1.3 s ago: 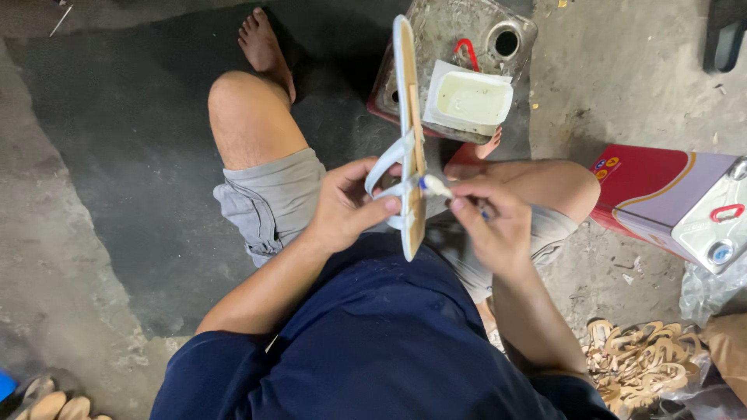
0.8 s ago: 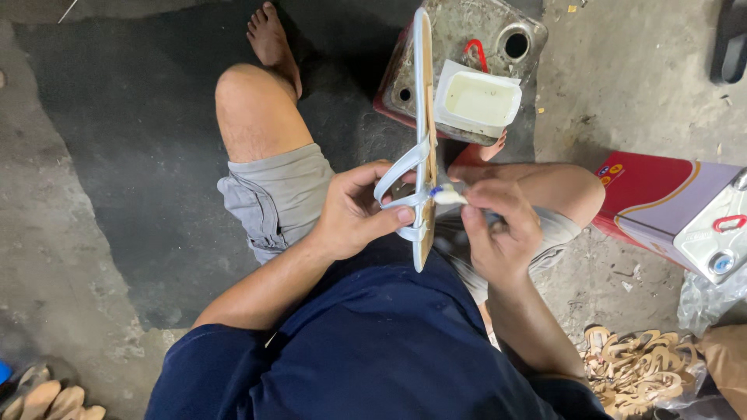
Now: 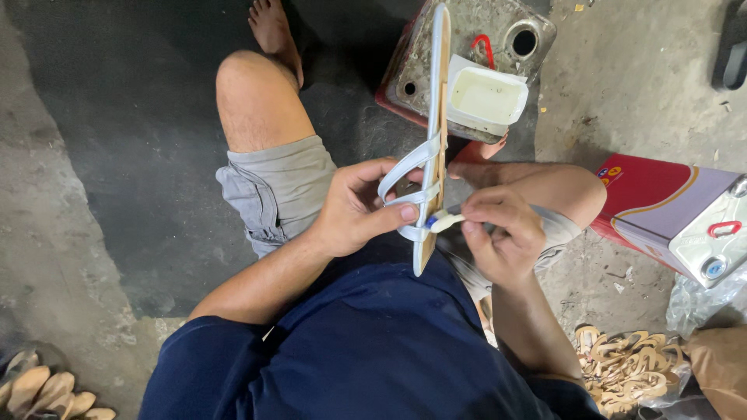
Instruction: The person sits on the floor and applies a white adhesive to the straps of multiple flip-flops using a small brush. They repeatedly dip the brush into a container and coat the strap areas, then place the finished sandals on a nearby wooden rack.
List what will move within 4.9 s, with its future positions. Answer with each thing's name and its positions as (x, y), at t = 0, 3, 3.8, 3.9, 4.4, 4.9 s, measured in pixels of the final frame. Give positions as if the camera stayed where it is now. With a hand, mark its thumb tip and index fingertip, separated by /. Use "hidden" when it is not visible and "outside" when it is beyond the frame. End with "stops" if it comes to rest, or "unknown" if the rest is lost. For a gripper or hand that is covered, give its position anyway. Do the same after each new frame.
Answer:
white strappy sandal with tan sole: hidden hidden (397, 162) (401, 166) (418, 130) (432, 121)
small white and blue brush: (459, 218) hidden (539, 107) (526, 96) (525, 134) (467, 172)
left hand: (412, 213)/(421, 179) (412, 37)/outside (365, 137)/(365, 101) (386, 159)/(373, 108) (423, 171)/(397, 105) (428, 181)/(425, 162)

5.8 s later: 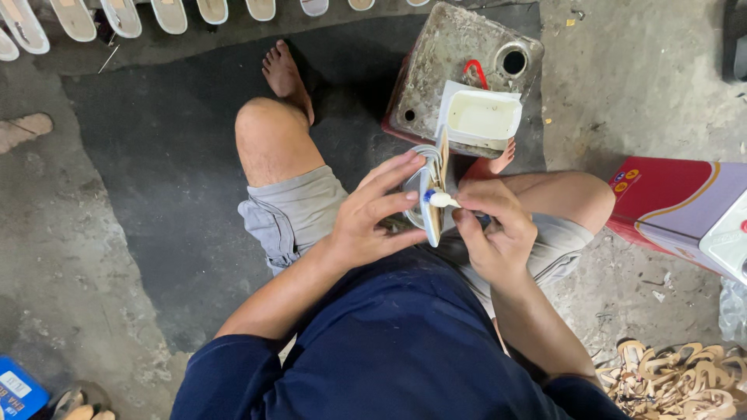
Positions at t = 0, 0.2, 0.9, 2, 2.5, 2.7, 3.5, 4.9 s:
white strappy sandal with tan sole: (433, 190) (433, 199) (431, 212) (437, 250) (408, 218) (399, 213) (431, 228) (430, 228)
small white and blue brush: (455, 204) (455, 217) (459, 210) (463, 237) (479, 183) (499, 125) (462, 196) (459, 218)
left hand: (429, 236)/(414, 192) (428, 245)/(412, 187) (429, 264)/(416, 178) (415, 268)/(428, 165) (370, 177)/(396, 140) (369, 155)/(407, 157) (411, 200)/(418, 190) (405, 195)/(415, 185)
right hand: (461, 210)/(464, 201) (460, 217)/(464, 210) (468, 215)/(472, 208) (474, 226)/(471, 221) (484, 187)/(483, 177) (504, 132)/(501, 121) (465, 202)/(465, 188) (464, 219)/(467, 213)

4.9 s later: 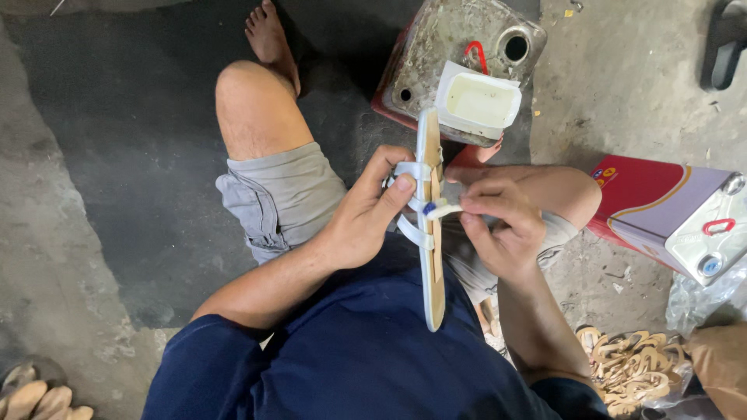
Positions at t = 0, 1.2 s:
white strappy sandal with tan sole: (430, 218) (413, 242)
small white and blue brush: (458, 208) (467, 168)
left hand: (407, 182)/(416, 172) (383, 194)/(420, 173)
right hand: (463, 210)/(467, 203) (475, 176)/(478, 171)

